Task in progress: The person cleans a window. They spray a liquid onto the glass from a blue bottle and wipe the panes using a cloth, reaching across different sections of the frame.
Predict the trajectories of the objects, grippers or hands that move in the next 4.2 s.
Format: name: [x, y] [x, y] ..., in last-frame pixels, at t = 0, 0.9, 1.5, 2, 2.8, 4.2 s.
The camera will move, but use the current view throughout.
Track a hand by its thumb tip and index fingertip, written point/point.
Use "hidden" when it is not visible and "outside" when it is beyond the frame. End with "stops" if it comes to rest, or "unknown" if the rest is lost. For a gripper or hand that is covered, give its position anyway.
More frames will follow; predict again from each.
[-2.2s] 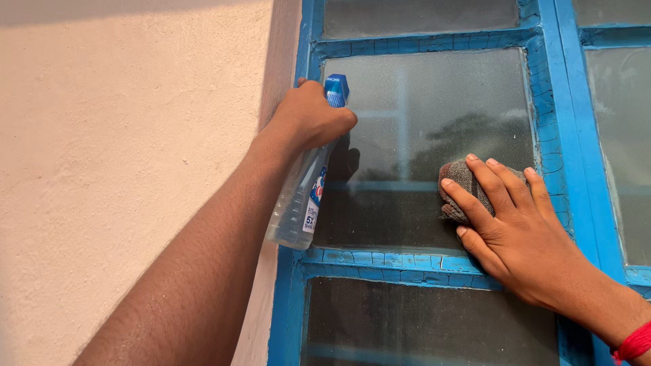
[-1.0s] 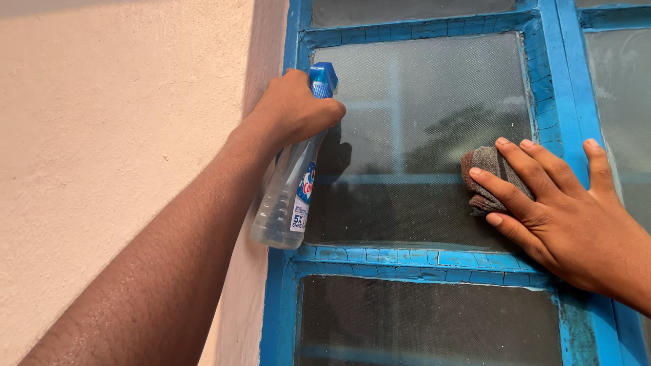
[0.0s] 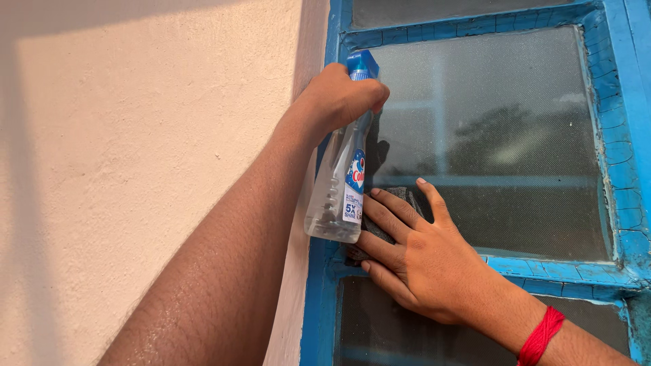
gray bunched cloth: [384, 221] [433, 63] [425, 57] [554, 38] [453, 84] [543, 48]
left hand: [375, 108]/[367, 104] [376, 97]/[371, 104] [375, 92]/[370, 96] [375, 98]/[370, 103] [377, 105]/[370, 107] [376, 112]/[365, 104]
right hand: [368, 265]/[351, 233] [401, 82]/[426, 37] [401, 77]/[411, 37] [535, 58]/[562, 22] [423, 105]/[442, 65] [519, 73]/[546, 31]

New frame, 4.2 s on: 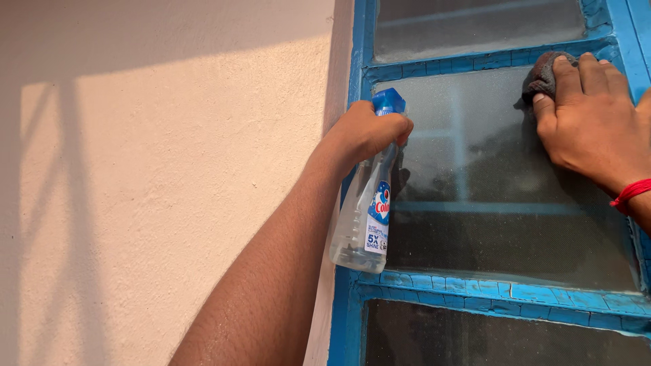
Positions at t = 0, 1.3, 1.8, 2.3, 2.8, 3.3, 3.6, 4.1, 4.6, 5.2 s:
gray bunched cloth: [561, 80] [569, 65] [469, 88] [414, 165] [431, 233] [483, 243] [404, 238] [562, 247] [478, 241] [451, 243]
left hand: [402, 141]/[390, 132] [399, 137]/[391, 132] [398, 136]/[394, 132] [402, 133]/[401, 132] [398, 135]/[394, 137] [399, 140]/[383, 123] [399, 139]/[393, 136] [398, 140]/[380, 123] [397, 143]/[388, 135] [398, 145]/[386, 133]
right hand: [539, 103]/[564, 65] [532, 95]/[548, 61] [442, 107]/[461, 69] [382, 204]/[390, 158] [420, 272]/[404, 224] [474, 285]/[458, 233] [374, 273]/[366, 241] [561, 290]/[538, 233] [470, 283]/[453, 228] [448, 283]/[427, 231]

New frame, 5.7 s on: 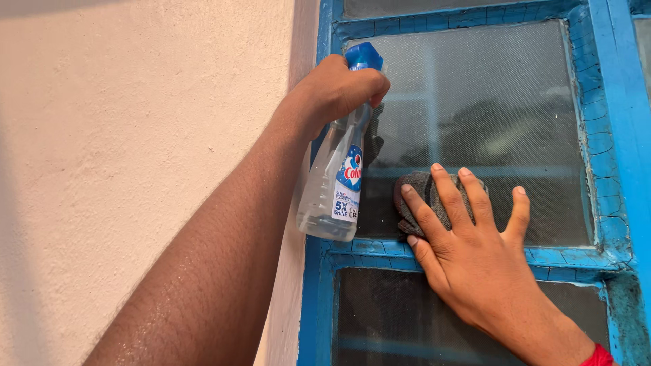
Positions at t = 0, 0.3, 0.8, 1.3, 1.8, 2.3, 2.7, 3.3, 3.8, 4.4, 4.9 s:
gray bunched cloth: [437, 203] [385, 201] [521, 205] [403, 201] [488, 201] [391, 202] [432, 205] [536, 112] [453, 130] [393, 89] [537, 26]
left hand: [375, 102]/[371, 98] [379, 97]/[369, 92] [379, 101]/[357, 80] [375, 100]/[368, 99] [376, 101]/[358, 84] [375, 102]/[367, 97] [376, 103]/[368, 96] [373, 101]/[362, 93] stops
right hand: [415, 244]/[410, 193] [350, 240]/[344, 197] [513, 245]/[502, 191] [377, 239]/[372, 194] [480, 244]/[468, 192] [352, 242]/[349, 198] [420, 248]/[408, 201] [510, 145]/[528, 95] [444, 166]/[441, 117] [359, 124]/[365, 91] [503, 49]/[527, 6]

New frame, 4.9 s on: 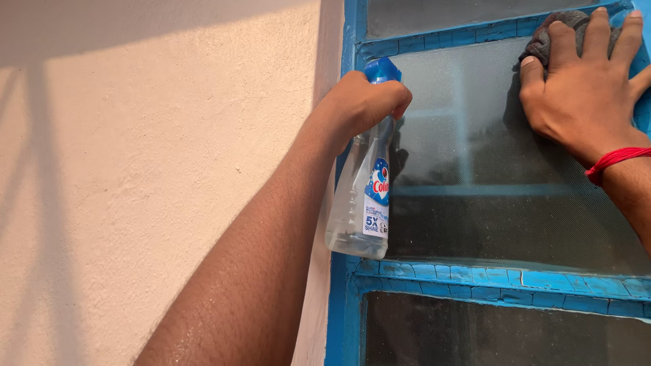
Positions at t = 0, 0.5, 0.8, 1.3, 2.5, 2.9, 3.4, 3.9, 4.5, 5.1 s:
clear spray bottle with blue nozzle: [366, 168] [370, 166] [365, 165] [364, 169] [362, 175] [364, 176] [362, 176] [361, 174] [353, 176] [351, 176]
gray bunched cloth: [570, 41] [414, 142] [510, 141] [448, 136] [503, 168] [448, 142] [538, 152] [438, 173] [599, 194] [467, 218]
left hand: [395, 115]/[389, 113] [397, 110]/[394, 115] [397, 113]/[392, 111] [400, 114]/[395, 118] [399, 120]/[394, 120] [397, 122]/[392, 123] [400, 121]/[390, 117] [399, 119]/[392, 120] [396, 123]/[367, 102] [396, 125]/[370, 104]
right hand: [533, 66]/[558, 22] [368, 191]/[380, 130] [498, 182]/[494, 131] [414, 171]/[418, 121] [490, 212]/[480, 156] [423, 178]/[423, 130] [525, 191]/[516, 138] [416, 212]/[412, 160] [575, 246]/[583, 180] [448, 262]/[440, 207]

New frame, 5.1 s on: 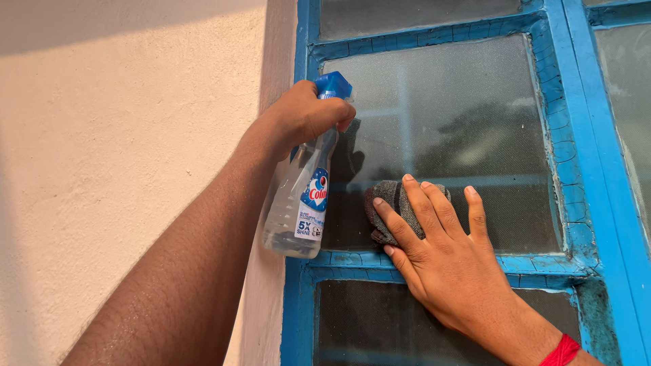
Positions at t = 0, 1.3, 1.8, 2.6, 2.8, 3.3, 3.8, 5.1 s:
clear spray bottle with blue nozzle: [306, 174] [312, 172] [316, 177] [318, 174] [318, 170] [319, 168] [316, 166] [311, 169]
gray bunched cloth: [405, 211] [442, 150] [357, 198] [489, 69] [431, 62] [366, 85] [501, 48] [512, 141]
left hand: [344, 126]/[324, 105] [345, 124]/[328, 104] [347, 124]/[341, 118] [344, 122]/[341, 123] [339, 117]/[336, 119] [339, 117]/[332, 113] [341, 116]/[329, 105] [339, 120]/[336, 117]
right hand: [389, 252]/[382, 202] [434, 186]/[422, 137] [327, 243]/[317, 201] [460, 89]/[477, 45] [402, 80]/[415, 40] [344, 121]/[344, 95] [486, 73]/[494, 32] [492, 182]/[504, 129]

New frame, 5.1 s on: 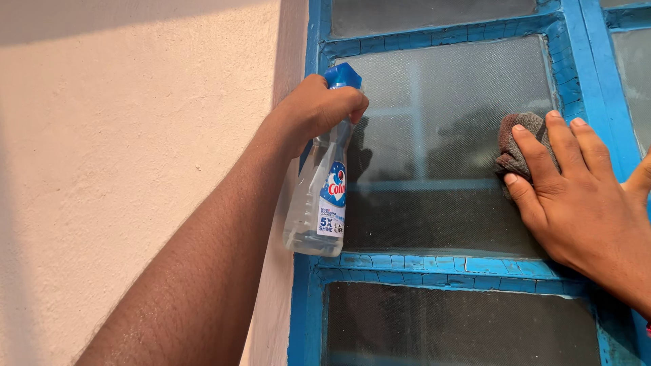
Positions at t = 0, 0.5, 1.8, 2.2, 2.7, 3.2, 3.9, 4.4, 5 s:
gray bunched cloth: [534, 144] [417, 203] [379, 193] [395, 214] [530, 190] [386, 200] [367, 173] [368, 75] [365, 179]
right hand: [512, 186]/[525, 132] [391, 241]/[390, 192] [353, 227]/[346, 180] [377, 252]/[368, 207] [514, 216]/[515, 169] [372, 232]/[362, 186] [326, 223]/[331, 169] [344, 125]/[346, 77] [324, 231]/[326, 177]

